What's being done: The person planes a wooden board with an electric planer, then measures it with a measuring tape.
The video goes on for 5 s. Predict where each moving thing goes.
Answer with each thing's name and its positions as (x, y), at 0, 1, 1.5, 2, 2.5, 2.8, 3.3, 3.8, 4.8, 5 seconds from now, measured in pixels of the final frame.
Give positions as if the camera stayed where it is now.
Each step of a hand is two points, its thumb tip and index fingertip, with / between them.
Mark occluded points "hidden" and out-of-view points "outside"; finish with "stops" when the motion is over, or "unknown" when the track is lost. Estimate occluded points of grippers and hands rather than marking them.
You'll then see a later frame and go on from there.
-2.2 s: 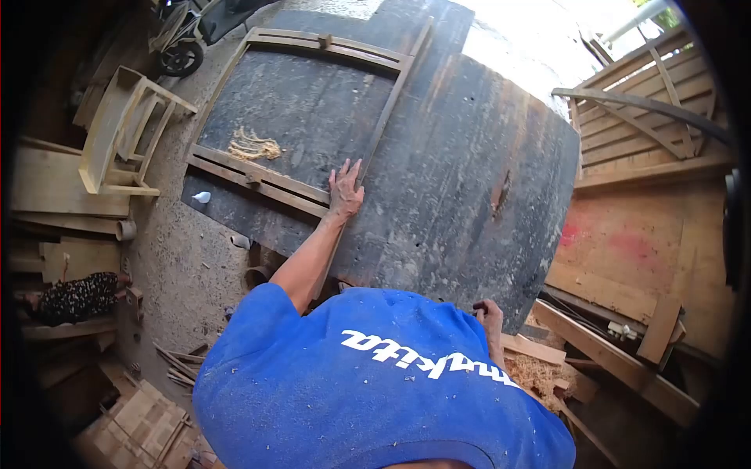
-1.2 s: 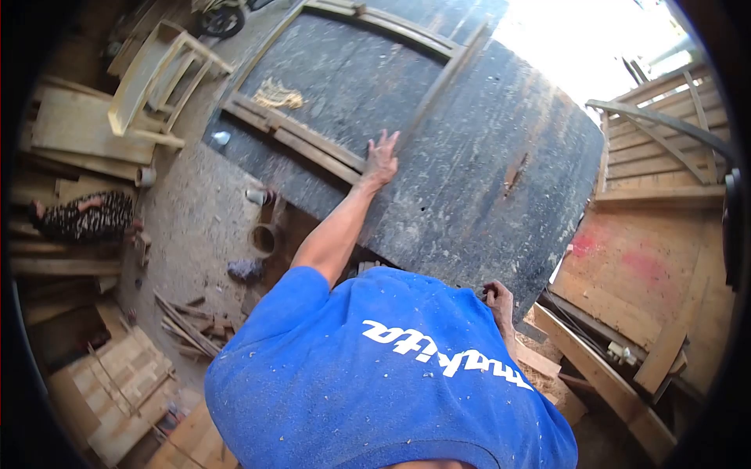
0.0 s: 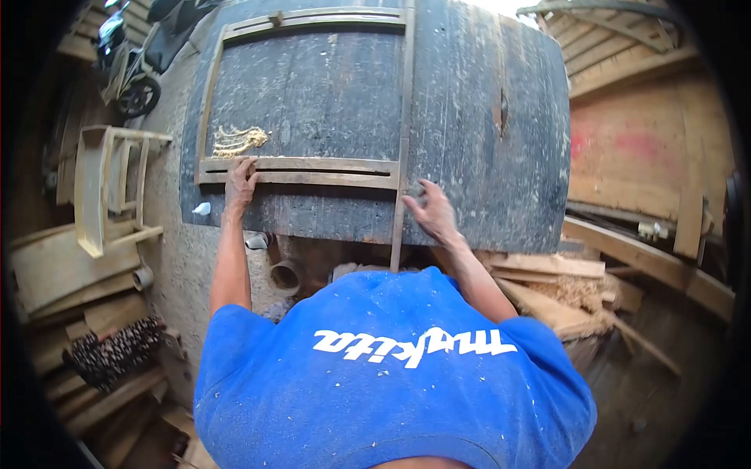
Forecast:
left hand: (259, 173)/(253, 157) (259, 152)/(247, 149) (469, 295)/(482, 293) (486, 386)/(482, 383) (485, 425)/(481, 424) (488, 429)/(484, 428) (468, 434)/(464, 433) (439, 429)/(439, 429) (447, 348)/(440, 346) (472, 327)/(464, 325)
right hand: (409, 199)/(423, 186) (396, 201)/(416, 188) (423, 349)/(423, 349) (367, 422)/(364, 419) (396, 434)/(394, 432) (422, 462)/(421, 460) outside outside/(458, 467) (604, 359)/(610, 356) (682, 297)/(687, 294)

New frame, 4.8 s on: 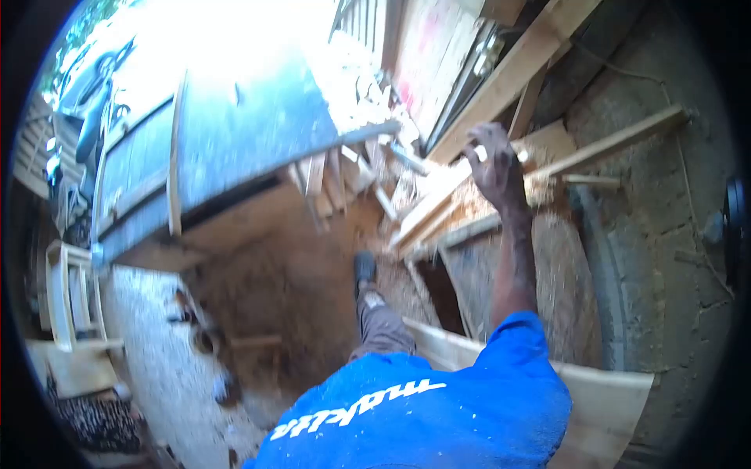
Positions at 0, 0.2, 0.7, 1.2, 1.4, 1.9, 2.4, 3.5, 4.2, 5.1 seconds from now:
blue tape measure: hidden hidden hidden outside (255, 11) (195, 132) (188, 108) (247, 88) stops
left hand: (328, 333)/(326, 337) (319, 283)/(318, 290) (278, 280)/(279, 287) (236, 125)/(246, 132) (209, 65)/(230, 62) (196, 133)/(208, 133) (183, 112)/(197, 113) (172, 137)/(169, 137) (177, 150)/(171, 147) (176, 155)/(169, 150)
right hand: (474, 145)/(476, 132) outside outside outside outside (183, 128)/(181, 114) (179, 122)/(182, 100) (251, 95)/(255, 92) (246, 89)/(248, 88) (244, 92)/(247, 90)

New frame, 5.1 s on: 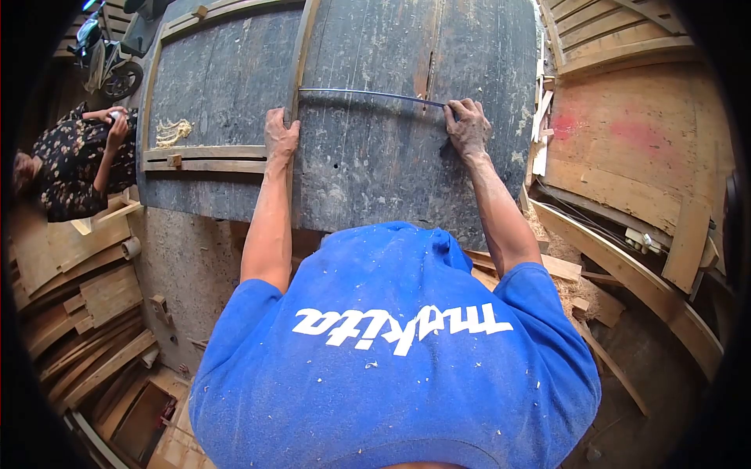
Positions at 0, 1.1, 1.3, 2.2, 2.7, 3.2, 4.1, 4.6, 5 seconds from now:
blue tape measure: (453, 110) (453, 112) (453, 112) (468, 68) (458, 61) stops
left hand: (296, 122)/(284, 108) (296, 121)/(283, 108) (295, 122)/(283, 108) (302, 98)/(286, 88) (302, 79)/(293, 72) stops
right hand: (447, 108)/(450, 104) (447, 108)/(450, 105) (447, 108)/(450, 105) (461, 65)/(464, 63) (450, 57)/(454, 55) (451, 57)/(454, 54) unknown

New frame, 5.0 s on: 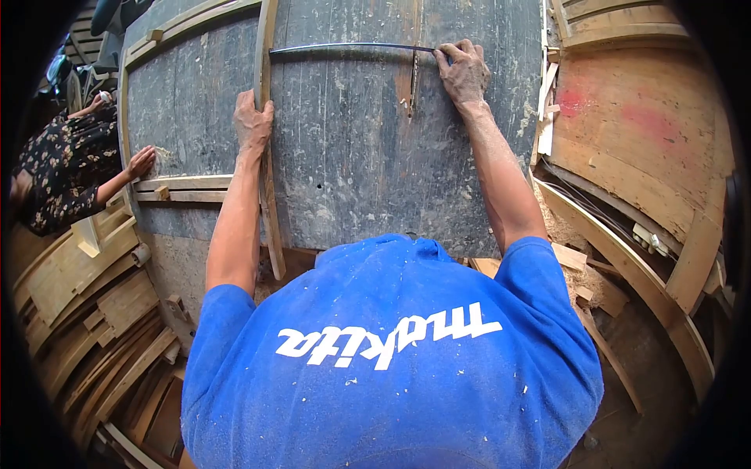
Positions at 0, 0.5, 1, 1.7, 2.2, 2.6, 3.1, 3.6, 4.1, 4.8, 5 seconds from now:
blue tape measure: (446, 56) (447, 57) (453, 91) (443, 124) (444, 122) (444, 121) (445, 120) (459, 64) (448, 60) stops
left hand: (268, 102)/(259, 92) (269, 103)/(257, 92) (269, 120)/(253, 109) (270, 138)/(256, 128) (270, 138)/(258, 128) (269, 138)/(257, 128) (269, 138)/(257, 130) (273, 100)/(256, 93) (271, 91)/(259, 89) stops
right hand: (438, 53)/(441, 49) (437, 54)/(441, 49) (442, 84)/(448, 79) (434, 117)/(438, 111) (435, 117)/(438, 111) (434, 117)/(439, 110) (434, 117)/(439, 111) (448, 60)/(453, 55) (439, 56)/(442, 50) stops

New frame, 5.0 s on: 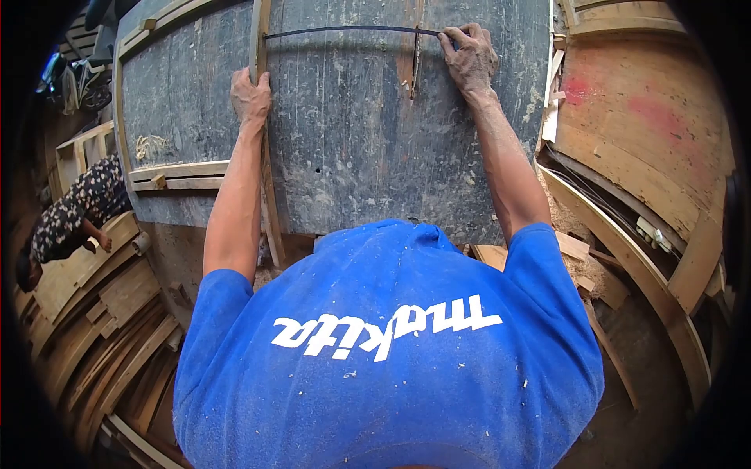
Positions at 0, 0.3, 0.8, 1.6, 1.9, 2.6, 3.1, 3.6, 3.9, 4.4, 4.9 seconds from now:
blue tape measure: (452, 40) (451, 38) (451, 39) (452, 40) (457, 48) (355, 85) hidden hidden hidden hidden hidden
slotted wooden frame: (188, 100) (191, 96) (193, 90) (192, 90) (196, 88) stops
left hand: (265, 74)/(254, 69) (266, 73)/(254, 71) (265, 73)/(251, 69) (264, 74)/(253, 73) (261, 74)/(252, 75) (258, 73)/(224, 67) (246, 73)/(217, 64) (248, 74)/(218, 61) (249, 73)/(219, 59) stops
right hand: (441, 35)/(446, 31) (441, 34)/(445, 30) (442, 37)/(446, 33) (443, 37)/(446, 33) (454, 41)/(458, 33) outside (135, 38)/(137, 29) (139, 38)/(139, 26) (132, 38)/(146, 20) (137, 31)/(147, 23) (141, 34)/(142, 25)

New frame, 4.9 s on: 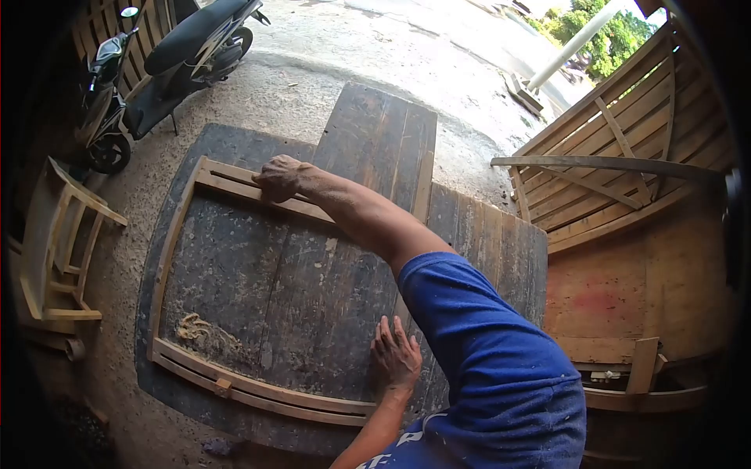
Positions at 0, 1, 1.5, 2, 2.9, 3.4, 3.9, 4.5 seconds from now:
blue tape measure: hidden hidden (519, 358) (516, 369) (514, 367) (512, 365) (505, 413) outside
left hand: (412, 339)/(396, 318) (314, 363)/(303, 355) (218, 366)/(206, 376) (230, 380)/(228, 359) (238, 382)/(218, 370) (210, 371)/(224, 384) (212, 385)/(220, 380) outside
right hand: (266, 198)/(265, 184) (514, 329)/(526, 316) (507, 353)/(518, 334) (509, 339)/(518, 318) (504, 332)/(512, 311) (503, 359)/(514, 341) (489, 413)/(499, 397) outside

